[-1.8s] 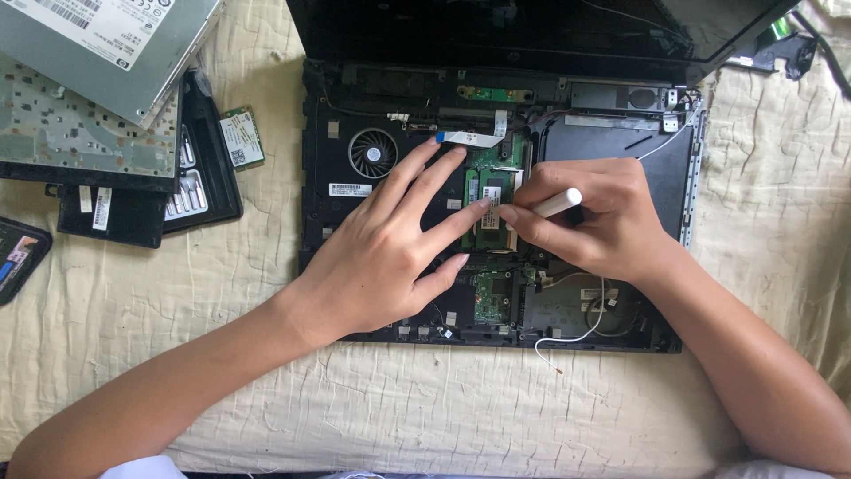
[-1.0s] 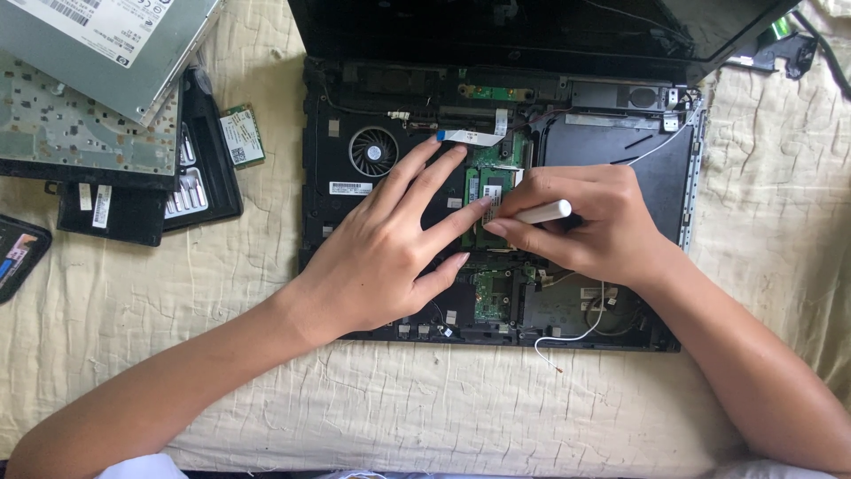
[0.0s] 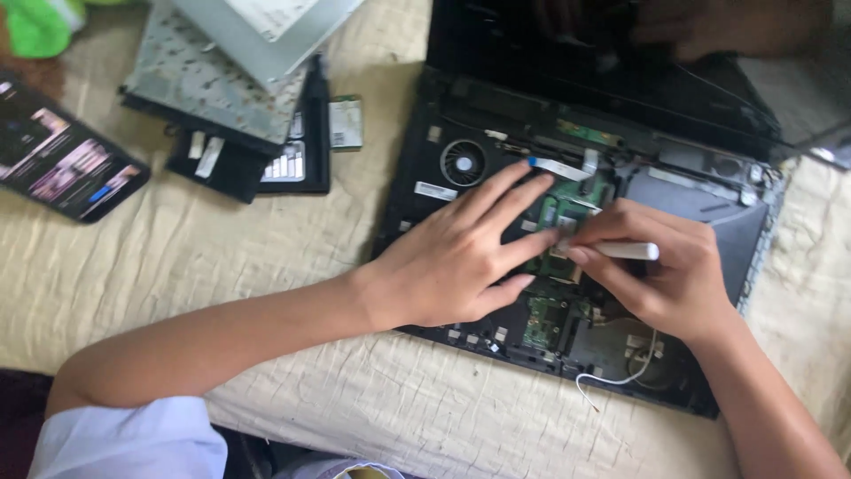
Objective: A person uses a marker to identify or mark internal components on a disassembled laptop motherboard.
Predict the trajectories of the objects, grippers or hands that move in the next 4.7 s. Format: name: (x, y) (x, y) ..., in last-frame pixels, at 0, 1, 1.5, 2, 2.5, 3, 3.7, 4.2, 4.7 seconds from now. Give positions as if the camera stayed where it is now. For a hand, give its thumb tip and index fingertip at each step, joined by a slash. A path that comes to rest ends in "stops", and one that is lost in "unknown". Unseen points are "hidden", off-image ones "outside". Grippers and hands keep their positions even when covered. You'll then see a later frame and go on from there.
white marker pen: (616, 250) (615, 250) (617, 244) (643, 218) (765, 169) (750, 156) (628, 224) (625, 235) (640, 225)
left hand: (525, 275)/(552, 227) (523, 275)/(550, 227) (520, 274)/(546, 232) (522, 277)/(556, 238) (529, 288)/(559, 244) (537, 302)/(557, 243) (524, 295)/(556, 242) stops
right hand: (575, 254)/(582, 251) (579, 256)/(583, 252) (577, 250)/(583, 246) (599, 215)/(621, 214) (766, 152)/(782, 161) (773, 144)/(757, 150) (600, 219)/(619, 216) (596, 234)/(617, 228) (609, 220)/(634, 215)

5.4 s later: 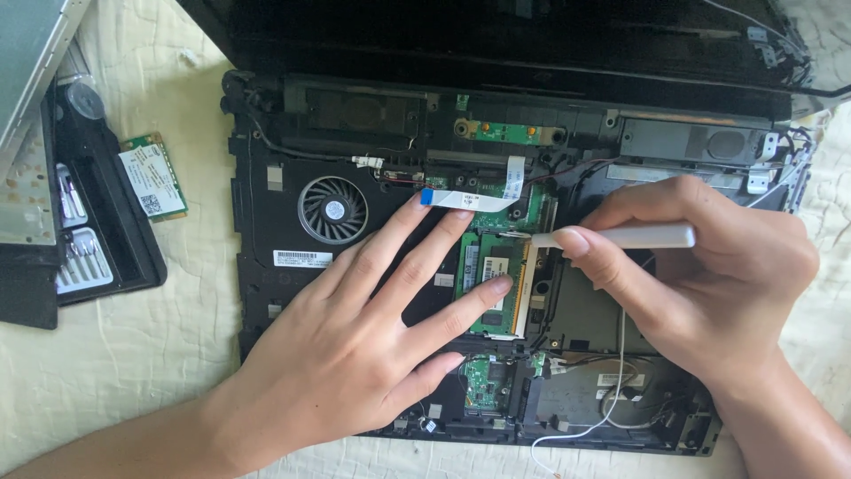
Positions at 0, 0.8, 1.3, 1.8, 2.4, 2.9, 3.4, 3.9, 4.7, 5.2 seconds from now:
white marker pen: (616, 238) (601, 269) (590, 266) (593, 264) (595, 265) (582, 282) (566, 291) (568, 292) (586, 266) (585, 262)
left hand: (466, 355)/(499, 280) (467, 351)/(497, 283) (464, 349)/(491, 285) (461, 353)/(491, 287) (464, 362)/(476, 289) (464, 350)/(480, 276) stops
right hand: (571, 233)/(608, 222) (549, 266)/(581, 249) (541, 257)/(565, 246) (548, 254)/(572, 249) (543, 256)/(573, 246) (528, 285)/(556, 274) (515, 303)/(543, 296) (518, 304)/(545, 295) (539, 270)/(566, 251) (535, 272)/(566, 247)

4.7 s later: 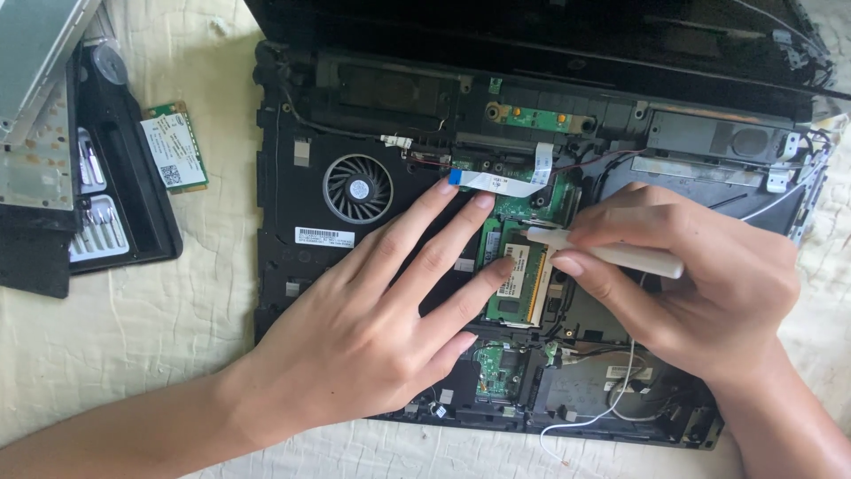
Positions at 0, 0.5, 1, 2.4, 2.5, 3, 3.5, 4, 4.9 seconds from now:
white marker pen: (606, 251) (605, 248) (606, 248) (638, 247) (639, 249) (636, 246) (641, 247) (634, 257) (632, 260)
right hand: (558, 255)/(588, 236) (554, 257)/(587, 232) (557, 254)/(591, 229) (594, 234)/(646, 229) (596, 235)/(643, 226) (590, 231)/(643, 227) (580, 232)/(650, 223) (580, 244)/(628, 236) (584, 241)/(622, 241)

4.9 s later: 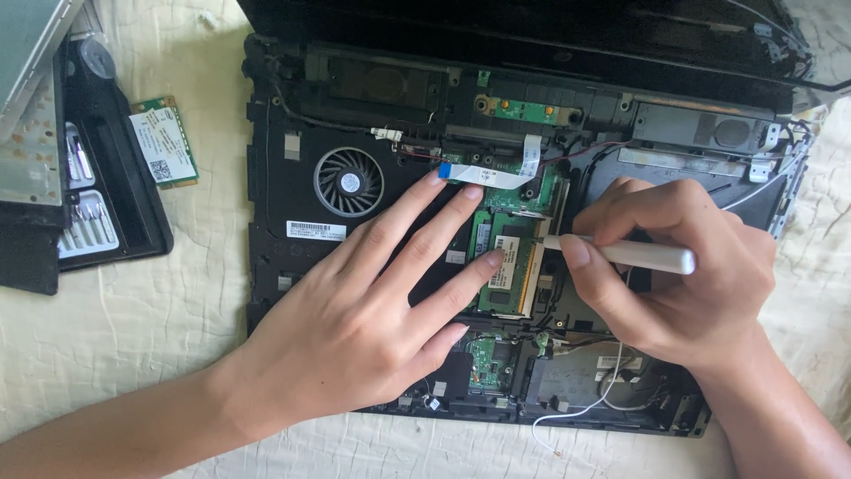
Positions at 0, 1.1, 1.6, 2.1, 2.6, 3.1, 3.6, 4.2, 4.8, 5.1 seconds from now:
white marker pen: (620, 251) (624, 254) (621, 249) (621, 252) (646, 249) (657, 260) (616, 251) (612, 263) (623, 264) (620, 267)
left hand: (466, 321)/(492, 254) (468, 322)/(495, 250) (468, 321)/(495, 249) (465, 324)/(497, 255) (475, 342)/(518, 279) (469, 349)/(514, 287) (437, 346)/(479, 280) (443, 340)/(484, 272) (446, 337)/(491, 272) (446, 335)/(490, 270)
right hand: (572, 233)/(609, 233) (576, 238)/(615, 235) (572, 236)/(610, 233) (576, 238)/(616, 243) (604, 235)/(637, 241) (614, 245)/(647, 255) (571, 244)/(602, 246) (565, 256)/(598, 266) stops

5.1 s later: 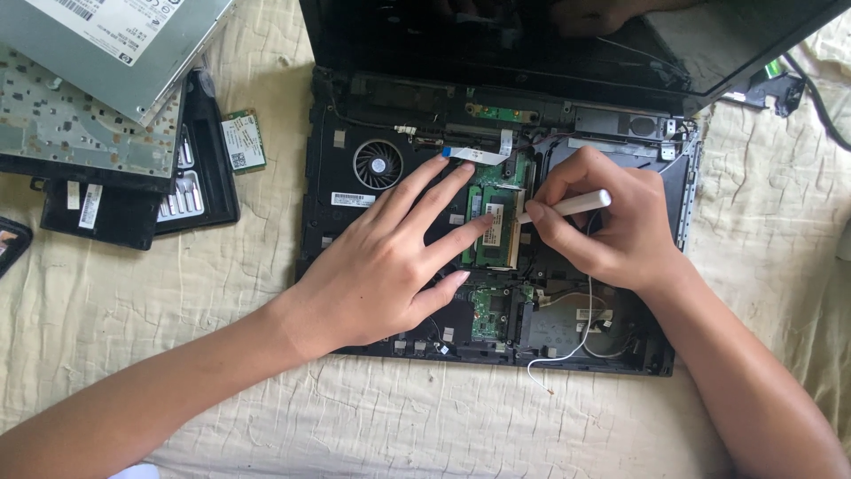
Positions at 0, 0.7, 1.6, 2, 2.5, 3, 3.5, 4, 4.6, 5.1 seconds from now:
white marker pen: (568, 208) (570, 209) (571, 210) (570, 222) (571, 230) stops
right hand: (537, 208)/(556, 207) (541, 212)/(555, 211) (542, 213)/(557, 212) (541, 228)/(552, 228) (538, 236)/(554, 236) (537, 238)/(554, 239) (540, 233)/(555, 233) (538, 233)/(551, 231) (538, 232)/(549, 219) (536, 231)/(546, 218)

